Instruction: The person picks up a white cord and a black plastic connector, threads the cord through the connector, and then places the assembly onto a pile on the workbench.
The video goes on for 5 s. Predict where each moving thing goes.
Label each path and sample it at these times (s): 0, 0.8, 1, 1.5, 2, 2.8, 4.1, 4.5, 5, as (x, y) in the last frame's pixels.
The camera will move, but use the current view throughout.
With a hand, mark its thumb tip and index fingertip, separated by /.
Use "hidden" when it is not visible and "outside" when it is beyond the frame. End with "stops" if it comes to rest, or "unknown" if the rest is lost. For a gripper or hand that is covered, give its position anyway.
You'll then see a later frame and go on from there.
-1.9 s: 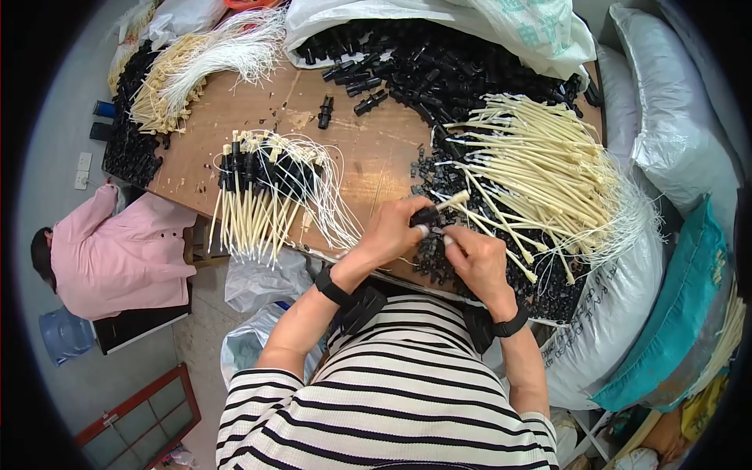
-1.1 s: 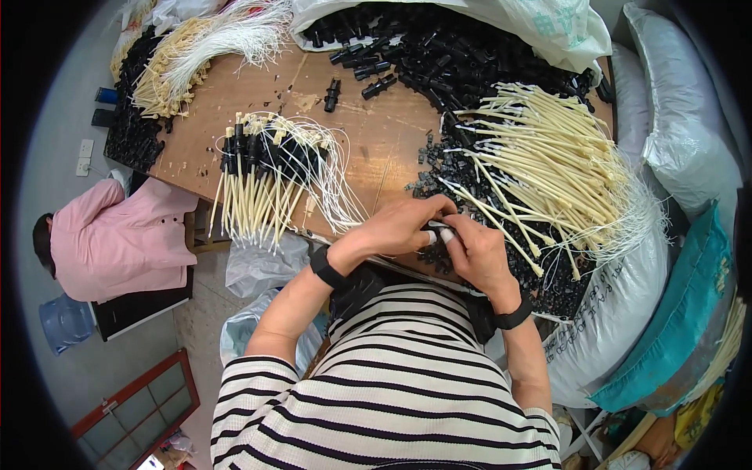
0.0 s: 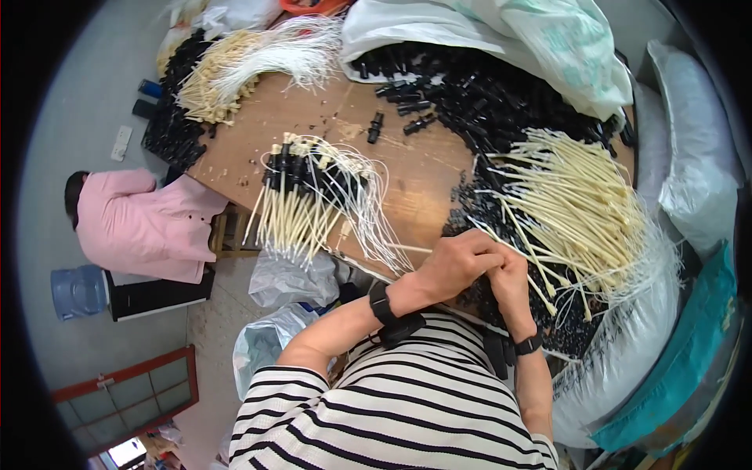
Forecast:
cream rod with white cord: (432, 250) (447, 258) (427, 252) (352, 222) stops
black plastic connector: (477, 259) (482, 260) (465, 257) (374, 202) (369, 206) stops
cream rod with white cord: (525, 275) (525, 275) (525, 275) (525, 275) (517, 253) (507, 251) (436, 239) (453, 242) (451, 246)
black plastic connector: hidden hidden hidden hidden hidden (463, 224) (467, 244) (461, 249) (464, 252)
left hand: (478, 260)/(495, 255) (463, 274)/(486, 251) (455, 261)/(471, 245) (372, 205)/(372, 192) (477, 175)/(493, 170) (461, 209)/(467, 208) (447, 250)/(469, 235) (459, 253)/(468, 239) (453, 251)/(461, 248)
right hand: (486, 257)/(475, 249) (507, 260)/(499, 248) (486, 275)/(478, 260) (470, 265)/(473, 251) (529, 270)/(532, 260) (532, 260)/(541, 235) (478, 257)/(477, 249) (478, 263)/(475, 246) (474, 258)/(474, 248)

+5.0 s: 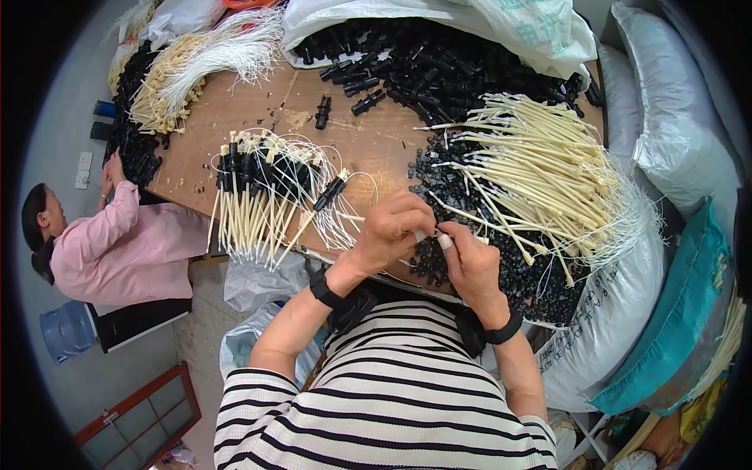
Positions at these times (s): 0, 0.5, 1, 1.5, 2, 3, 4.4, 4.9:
cream rod with white cord: (411, 229) (422, 242) (430, 234) (435, 218) (425, 235) (318, 221) (313, 216) (313, 216)
black plastic connector: (432, 231) (450, 243) (455, 236) (450, 220) (463, 238) (338, 186) (332, 195) (332, 195)
cream rod with white cord: hidden hidden hidden hidden hidden hidden (438, 203) (405, 215)
black plastic connector: (368, 102) (368, 102) (368, 102) (368, 102) (368, 102) (368, 102) (417, 212) (415, 214)
left hand: (421, 232)/(428, 228) (393, 178)/(399, 166) (432, 201)/(441, 188) (444, 224)/(454, 215) (444, 242)/(463, 224) (339, 185)/(332, 161) (416, 220)/(426, 211) (409, 223)/(423, 205)
right hand: (444, 237)/(443, 226) (463, 236)/(462, 234) (466, 229)/(464, 228) (460, 225)/(460, 216) (479, 234)/(474, 224) (420, 263)/(417, 239) (492, 233)/(498, 240) (444, 238)/(444, 229)

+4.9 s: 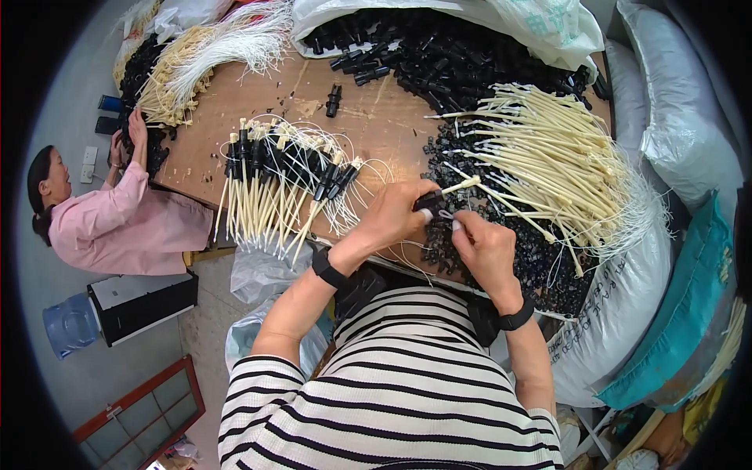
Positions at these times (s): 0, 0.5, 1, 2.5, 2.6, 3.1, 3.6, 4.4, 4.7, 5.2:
cream rod with white cord: (417, 202) (405, 212) (421, 216) (428, 212) (428, 221) (409, 221) (405, 226) (408, 233) (406, 231) (401, 230)
black plastic connector: (428, 200) (437, 216) (440, 218) (453, 209) (466, 220) (444, 215) (439, 219) (439, 226) (437, 225) (396, 201)
left hand: (421, 210)/(434, 192) (418, 219)/(443, 201) (426, 223)/(434, 222) (444, 213)/(460, 186) (450, 224)/(471, 200) (432, 223)/(436, 205) (428, 227)/(432, 208) (428, 234)/(431, 217) (427, 232)/(431, 212) (430, 234)/(440, 217)
right hand: (456, 225)/(456, 216) (457, 222)/(456, 215) (445, 231)/(444, 223) (470, 215)/(467, 210) (485, 218)/(479, 208) (473, 233)/(454, 211) (469, 233)/(450, 214) (457, 234)/(447, 220) (465, 239)/(445, 221) (447, 229)/(447, 218)

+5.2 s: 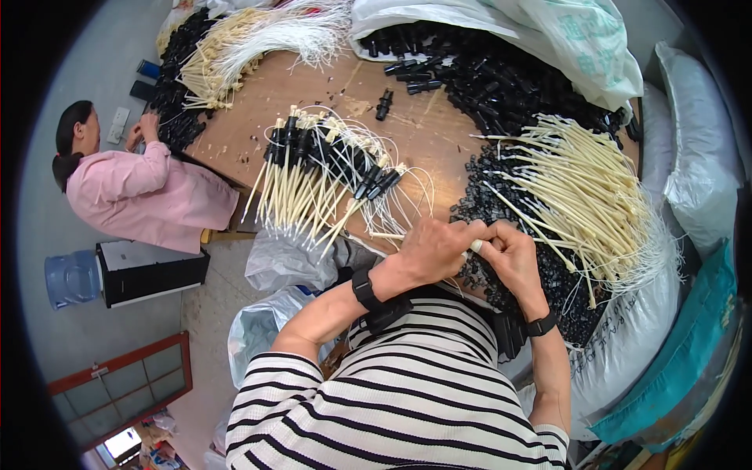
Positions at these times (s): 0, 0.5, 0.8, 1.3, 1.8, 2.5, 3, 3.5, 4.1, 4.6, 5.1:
cream rod with white cord: (432, 240) (369, 204) hidden hidden hidden hidden hidden hidden hidden hidden hidden
black plastic connector: (433, 211) (395, 179) hidden hidden hidden hidden hidden hidden hidden hidden hidden
cream rod with white cord: (531, 224) (531, 224) (516, 218) (507, 203) (508, 230) (449, 209) (453, 220) (461, 221) (466, 227) (476, 222) (473, 228)
black plastic connector: hidden hidden (482, 124) (452, 171) (458, 187) (467, 208) (475, 222) (478, 228) (494, 235) stops
left hand: (459, 248)/(472, 233) (409, 171)/(411, 143) (478, 130)/(479, 120) (451, 177)/(469, 162) (497, 234)/(518, 233) (459, 220)/(472, 205) (461, 232)/(480, 216) (469, 226)/(478, 221) (455, 173)/(460, 166) (486, 222)/(494, 206) (484, 240)/(499, 222)
right hand: (475, 245)/(477, 234) (468, 259)/(468, 239) (547, 245)/(550, 238) (527, 235)/(526, 218) (530, 235)/(541, 214) (499, 235)/(499, 226) (493, 235)/(492, 224) (488, 236)/(488, 222) (507, 229)/(504, 230) (498, 225)/(495, 223) (515, 234)/(511, 221)

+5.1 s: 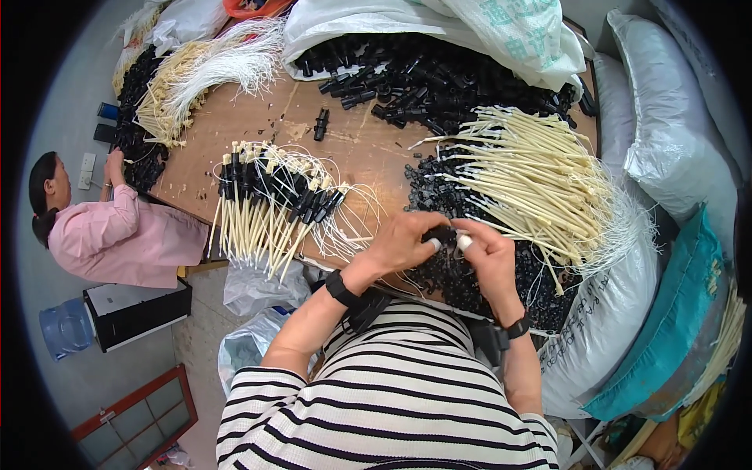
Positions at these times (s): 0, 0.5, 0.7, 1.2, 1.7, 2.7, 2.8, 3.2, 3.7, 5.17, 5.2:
cream rod with white cord: (417, 237) (368, 230) (288, 225) hidden hidden hidden hidden hidden hidden hidden hidden
black plastic connector: (444, 235) (409, 222) (304, 196) hidden hidden hidden hidden hidden hidden hidden hidden
cream rod with white cord: hidden hidden hidden hidden (510, 212) (464, 236) (463, 242) (428, 211) (411, 225) (426, 253) (426, 253)
black plastic connector: (321, 125) (321, 125) (321, 125) (353, 141) (412, 204) (412, 219) (446, 239) (418, 217) (409, 225) (439, 253) (439, 253)
left hand: (435, 245)/(447, 225) (398, 225)/(402, 216) (312, 196)/(303, 176) (344, 136)/(355, 129) (409, 216)/(419, 196) (418, 215)/(420, 213) (440, 239)/(444, 237) (423, 229)/(426, 223) (402, 231)/(418, 218) (391, 215)/(402, 200) (390, 212)/(401, 198)
right hand: (463, 236)/(457, 223) (440, 235)/(445, 221) (428, 256)/(432, 242) (525, 232)/(527, 225) (522, 213)/(519, 205) (491, 249)/(493, 221) (484, 240)/(484, 220) (437, 257)/(440, 239) (451, 241)/(448, 229) (452, 247)/(451, 247) (452, 248)/(451, 247)

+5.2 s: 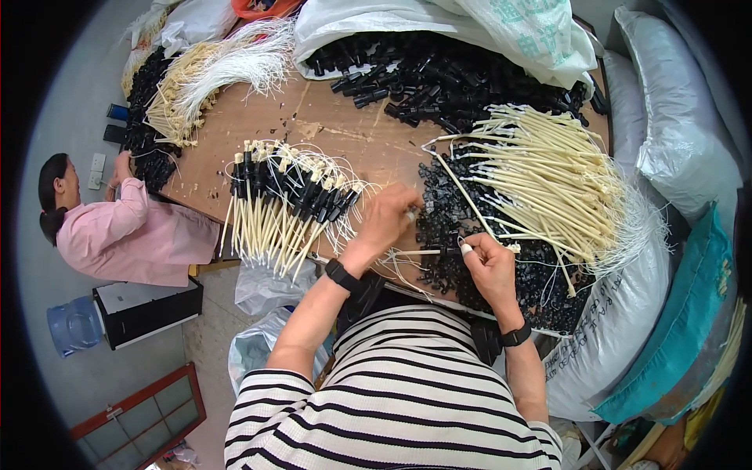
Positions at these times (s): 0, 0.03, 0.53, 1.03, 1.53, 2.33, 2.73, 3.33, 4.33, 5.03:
cream rod with white cord: (441, 251) (441, 251) (443, 244) (445, 232) (437, 228) (411, 246) (307, 231) hidden hidden hidden
black plastic connector: (454, 251) (454, 251) (456, 245) (449, 232) (439, 229) (360, 210) (321, 201) hidden hidden hidden
cream rod with white cord: (465, 197) (465, 197) (465, 197) (465, 197) (465, 197) (465, 197) (465, 197) (465, 195) (476, 244) (423, 224)
black plastic connector: hidden hidden hidden hidden hidden hidden hidden (422, 149) (429, 221) (435, 219)
black plastic connector: hidden hidden hidden hidden hidden hidden hidden (427, 144) (375, 143) (375, 143)
left hand: (406, 213)/(417, 198) (405, 210)/(416, 196) (415, 211)/(427, 199) (446, 232)/(453, 220) (440, 228)/(442, 224) (437, 251)/(450, 235) (311, 192)/(295, 162) (413, 152)/(419, 135) (430, 218)/(445, 212) (430, 230)/(440, 211)
right hand: (466, 246)/(466, 245) (467, 246)/(466, 246) (468, 241)/(466, 241) (466, 235)/(467, 229) (461, 239)/(462, 232) (455, 248)/(462, 238) (437, 250)/(439, 235) (494, 231)/(497, 229) (493, 257)/(488, 242) (457, 242)/(458, 236)

